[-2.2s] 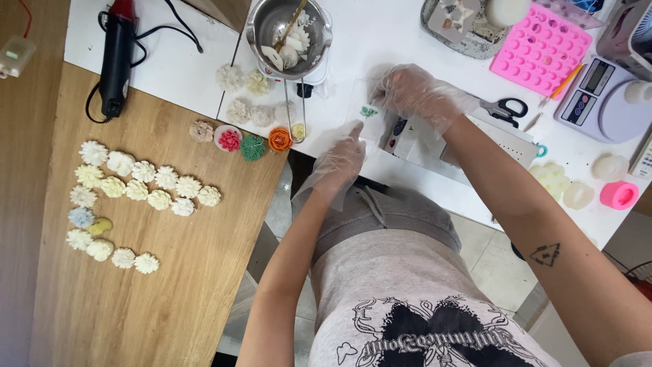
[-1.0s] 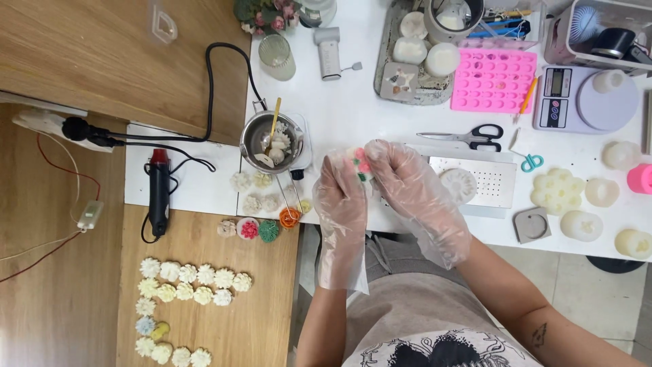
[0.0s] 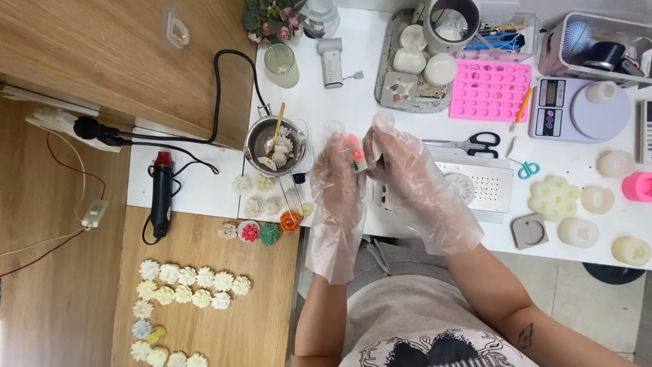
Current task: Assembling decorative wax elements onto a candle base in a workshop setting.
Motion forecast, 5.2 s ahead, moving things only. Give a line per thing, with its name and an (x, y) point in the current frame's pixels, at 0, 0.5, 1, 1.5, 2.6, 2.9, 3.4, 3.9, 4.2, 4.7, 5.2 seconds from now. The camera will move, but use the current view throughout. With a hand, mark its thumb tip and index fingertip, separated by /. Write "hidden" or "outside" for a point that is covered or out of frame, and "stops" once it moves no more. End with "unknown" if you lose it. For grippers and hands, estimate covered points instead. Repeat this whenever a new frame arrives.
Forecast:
white wax piece with pink flower decorations: (354, 151) (278, 177) (278, 174) (304, 164) (314, 158) (320, 161) (331, 170) (311, 173) (302, 178) (312, 178) (317, 176)
small pink wax flower: hidden hidden hidden hidden hidden (325, 161) (336, 169) (340, 167) (341, 165) (343, 164) hidden
left hand: (336, 144)/(352, 152) (264, 181)/(280, 172) (272, 179)/(278, 167) (301, 162)/(309, 170) (298, 152)/(321, 156) (312, 157)/(321, 158) (322, 170)/(326, 165) (302, 170)/(303, 164) (307, 181)/(301, 170) (317, 191)/(311, 170) (314, 178)/(320, 176)
right hand: (381, 123)/(374, 156) (289, 147)/(295, 146) (278, 166)/(289, 176) (306, 152)/(304, 178) (351, 135)/(345, 142) (344, 161)/(339, 147) (336, 178)/(334, 162) (357, 153)/(360, 149) (357, 163)/(362, 161) (345, 159)/(348, 159) (317, 177)/(321, 174)

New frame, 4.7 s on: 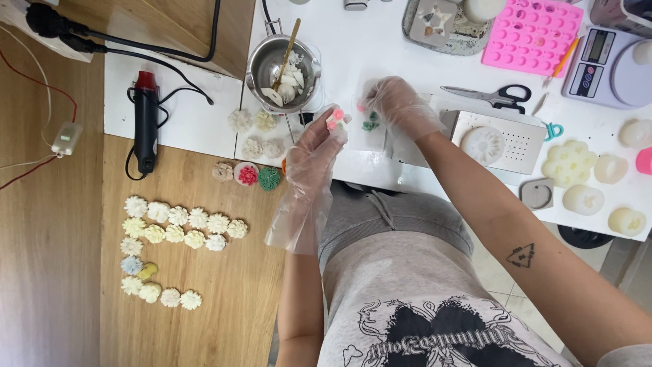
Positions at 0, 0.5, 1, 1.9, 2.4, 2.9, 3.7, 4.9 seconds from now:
white wax piece with pink flower decorations: (336, 120) (342, 119) (343, 112) (359, 112) (358, 113) (349, 100) (354, 115) (338, 150)
left hand: (342, 136)/(334, 110) (338, 121)/(342, 119) (337, 115)/(342, 112) (358, 117)/(360, 113) (360, 116)/(361, 115) (343, 96)/(345, 84) (361, 121)/(355, 102) (346, 153)/(335, 136)
right hand: (365, 102)/(368, 102) (346, 119)/(349, 116) (349, 115)/(343, 106) (366, 121)/(364, 110) (367, 115)/(370, 110) (350, 94)/(356, 91) (364, 113)/(365, 109) (368, 115)/(373, 109)

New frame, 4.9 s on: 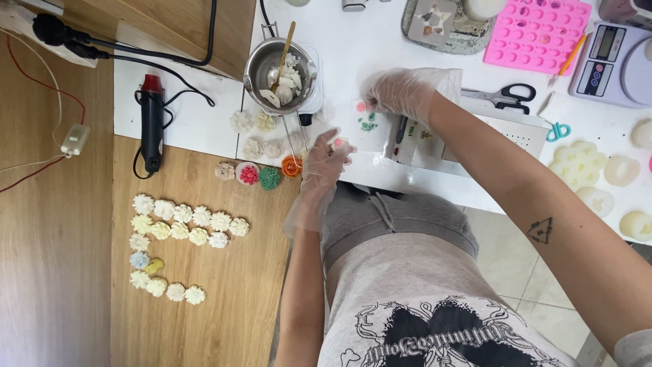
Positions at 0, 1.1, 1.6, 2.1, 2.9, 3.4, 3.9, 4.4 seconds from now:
white wax piece with pink flower decorations: (339, 145) (357, 131) (364, 135) (367, 129) (393, 89) (306, 89) (272, 89) (327, 97)
left hand: (347, 147)/(337, 131) (354, 135)/(357, 126) (360, 126)/(368, 142) (360, 121)/(368, 138) (383, 76)/(397, 99) (290, 86)/(305, 90) (257, 90)/(279, 95) (319, 96)/(337, 99)
right hand: (372, 110)/(377, 104) (362, 138)/(361, 116) (365, 131)/(377, 130) (369, 131)/(379, 127) (404, 88)/(390, 96) (328, 62)/(332, 92) (277, 81)/(277, 78) (333, 102)/(334, 101)

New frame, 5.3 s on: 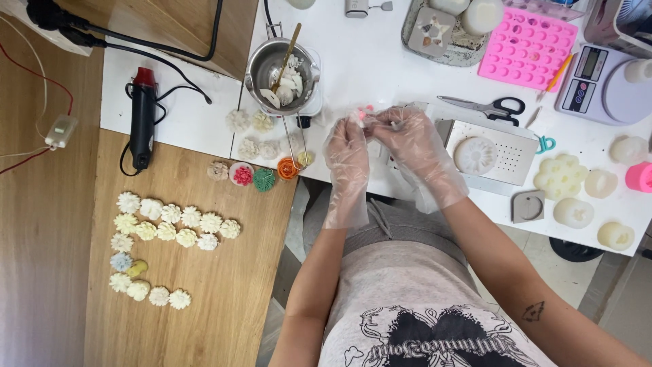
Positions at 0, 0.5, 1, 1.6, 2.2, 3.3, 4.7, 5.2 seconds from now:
white wax piece with pink flower decorations: (359, 118) (344, 138) (344, 143) (350, 132) (355, 128) (368, 128) (368, 110) (370, 110)
left hand: (352, 119)/(362, 122) (335, 135)/(344, 140) (333, 138)/(344, 144) (343, 132)/(348, 139) (350, 130)/(353, 133) (359, 127)/(356, 123) (359, 106)/(372, 109) (287, 77)/(283, 99)
right hand: (369, 128)/(370, 123) (371, 132)/(387, 133) (369, 123)/(387, 126) (354, 137)/(359, 128) (370, 139)/(363, 123) (373, 120)/(368, 141) (376, 100)/(367, 127) (397, 82)/(397, 120)

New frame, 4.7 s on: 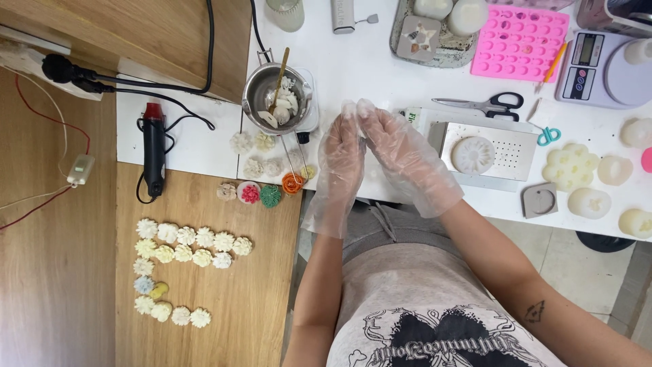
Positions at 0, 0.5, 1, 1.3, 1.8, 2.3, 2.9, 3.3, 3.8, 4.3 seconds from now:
white wax piece with pink flower decorations: (358, 118) (359, 119) (360, 120) (361, 120) (356, 118) (369, 112) (375, 119) (367, 123) (360, 119) (364, 109)
left hand: (349, 115)/(364, 116) (278, 94)/(277, 114) (351, 119)/(359, 132) (363, 122)/(365, 128) (357, 124)/(357, 125) (323, 113)/(323, 103) (274, 91)/(297, 125) (359, 111)/(367, 116) (349, 117)/(357, 111) (360, 117)/(370, 123)
right hand: (361, 109)/(358, 135) (379, 91)/(385, 127) (367, 104)/(365, 132) (365, 115)/(359, 117) (362, 115)/(354, 116) (372, 92)/(375, 128) (373, 95)/(379, 132) (369, 104)/(366, 130) (365, 111)/(358, 127) (374, 105)/(359, 131)

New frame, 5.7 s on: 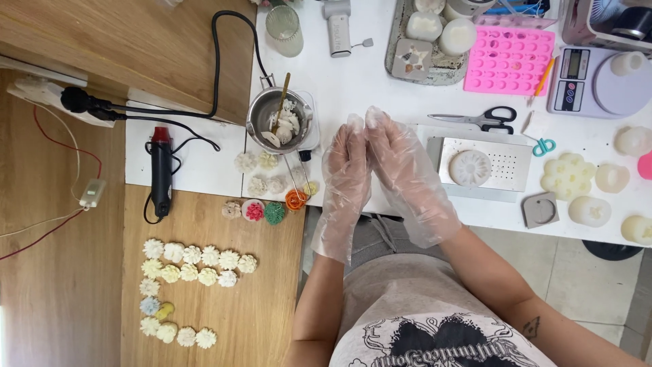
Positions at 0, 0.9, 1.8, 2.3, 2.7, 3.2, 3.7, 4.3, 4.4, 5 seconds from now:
white wax piece with pink flower decorations: hidden (365, 128) (328, 182) (332, 168) (331, 156) (350, 145) (355, 137) (331, 141) (324, 140) (266, 143)
left hand: (357, 132)/(367, 134) (290, 122)/(289, 132) (319, 186)/(322, 189) (327, 172)/(328, 164) (330, 167)/(325, 155) (346, 154)/(344, 146) (355, 139)/(363, 140) (333, 149)/(333, 136) (314, 136)/(334, 142) (260, 144)/(274, 147)
right hand: (368, 120)/(359, 137) (369, 112)/(368, 137) (332, 191)/(331, 180) (333, 170)/(340, 172) (336, 159)/(342, 160) (346, 147)/(355, 149) (362, 145)/(363, 139) (339, 136)/(336, 135) (329, 133)/(326, 139) (277, 118)/(277, 117)

